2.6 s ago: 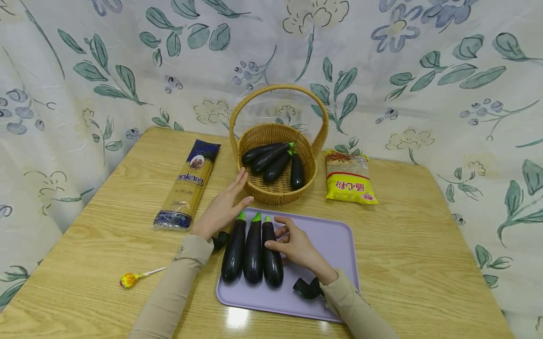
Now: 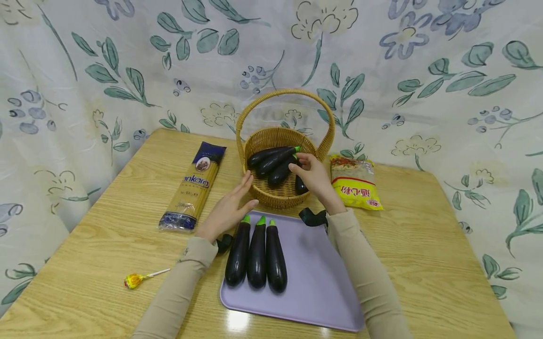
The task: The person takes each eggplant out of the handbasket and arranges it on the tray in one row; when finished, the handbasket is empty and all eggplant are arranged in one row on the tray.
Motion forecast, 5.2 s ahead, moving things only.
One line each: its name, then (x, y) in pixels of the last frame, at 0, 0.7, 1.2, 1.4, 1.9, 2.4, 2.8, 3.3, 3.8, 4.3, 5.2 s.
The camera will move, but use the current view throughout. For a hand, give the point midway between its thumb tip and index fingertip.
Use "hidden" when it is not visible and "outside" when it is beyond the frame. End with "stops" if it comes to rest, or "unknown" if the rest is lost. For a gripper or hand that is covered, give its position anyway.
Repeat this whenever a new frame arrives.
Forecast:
dark purple eggplant: (301, 182) (301, 182) (302, 178) (302, 179) (300, 180) (299, 179) (299, 180) (294, 179) (291, 179) (289, 172) (291, 169)

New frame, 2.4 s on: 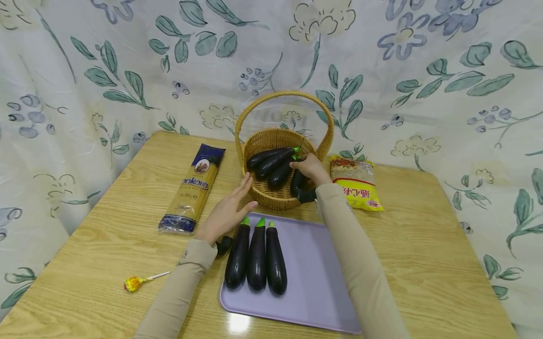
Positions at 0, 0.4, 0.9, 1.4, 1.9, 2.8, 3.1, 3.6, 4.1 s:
dark purple eggplant: (298, 181) (298, 181) (293, 181) (290, 181) (287, 173) (289, 170) (290, 171) (291, 173) (293, 177)
right hand: (292, 161) (291, 162) (290, 162) (286, 162) (282, 154) (284, 151) (285, 152) (286, 153) (288, 156)

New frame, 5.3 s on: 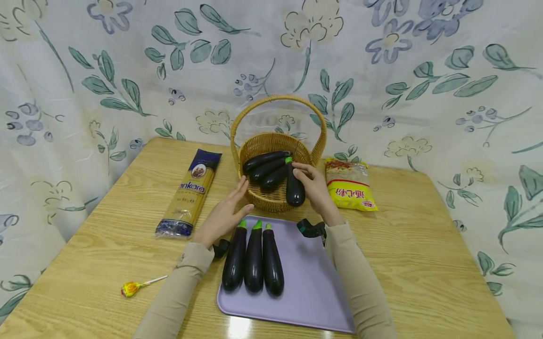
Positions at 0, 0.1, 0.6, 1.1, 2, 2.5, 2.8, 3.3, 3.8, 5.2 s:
dark purple eggplant: (294, 186) (295, 187) (299, 196) (299, 201) (298, 218) (301, 230) (298, 237) (295, 248) (295, 256) (293, 259)
right hand: (288, 167) (289, 168) (291, 176) (292, 181) (289, 198) (291, 210) (289, 216) (285, 228) (283, 232) (287, 227)

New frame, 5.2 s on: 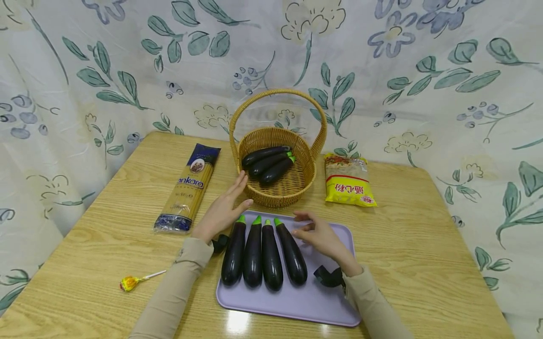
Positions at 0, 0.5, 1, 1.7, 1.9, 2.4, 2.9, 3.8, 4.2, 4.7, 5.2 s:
right hand: (287, 223) (291, 203) (295, 177) (286, 158) (285, 156) (284, 157) (280, 159) (274, 160) (270, 162) (268, 166) (269, 170)

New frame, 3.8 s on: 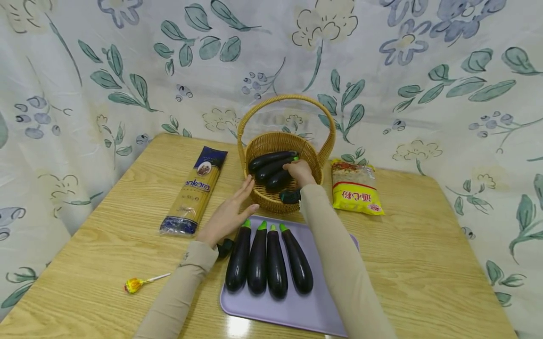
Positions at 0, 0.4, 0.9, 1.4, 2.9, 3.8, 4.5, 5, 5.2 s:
dark purple eggplant: (279, 179) (278, 179) (279, 182) (284, 185) (293, 177) (297, 176) (303, 186) (306, 193) (307, 198)
right hand: (281, 164) (277, 167) (275, 170) (276, 175) (287, 161) (294, 160) (300, 170) (302, 177) (303, 182)

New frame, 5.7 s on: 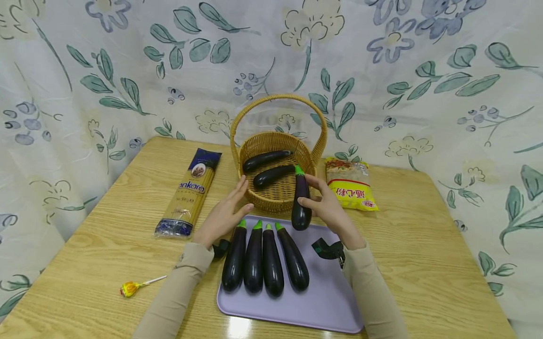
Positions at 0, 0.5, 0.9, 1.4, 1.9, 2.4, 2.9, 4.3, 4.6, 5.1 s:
dark purple eggplant: (301, 202) (304, 212) (304, 223) (311, 230) (315, 239) (317, 244) (316, 250) (311, 261) stops
right hand: (296, 188) (298, 196) (297, 206) (304, 213) (308, 220) (308, 224) (307, 230) (310, 238) (314, 225) (317, 194)

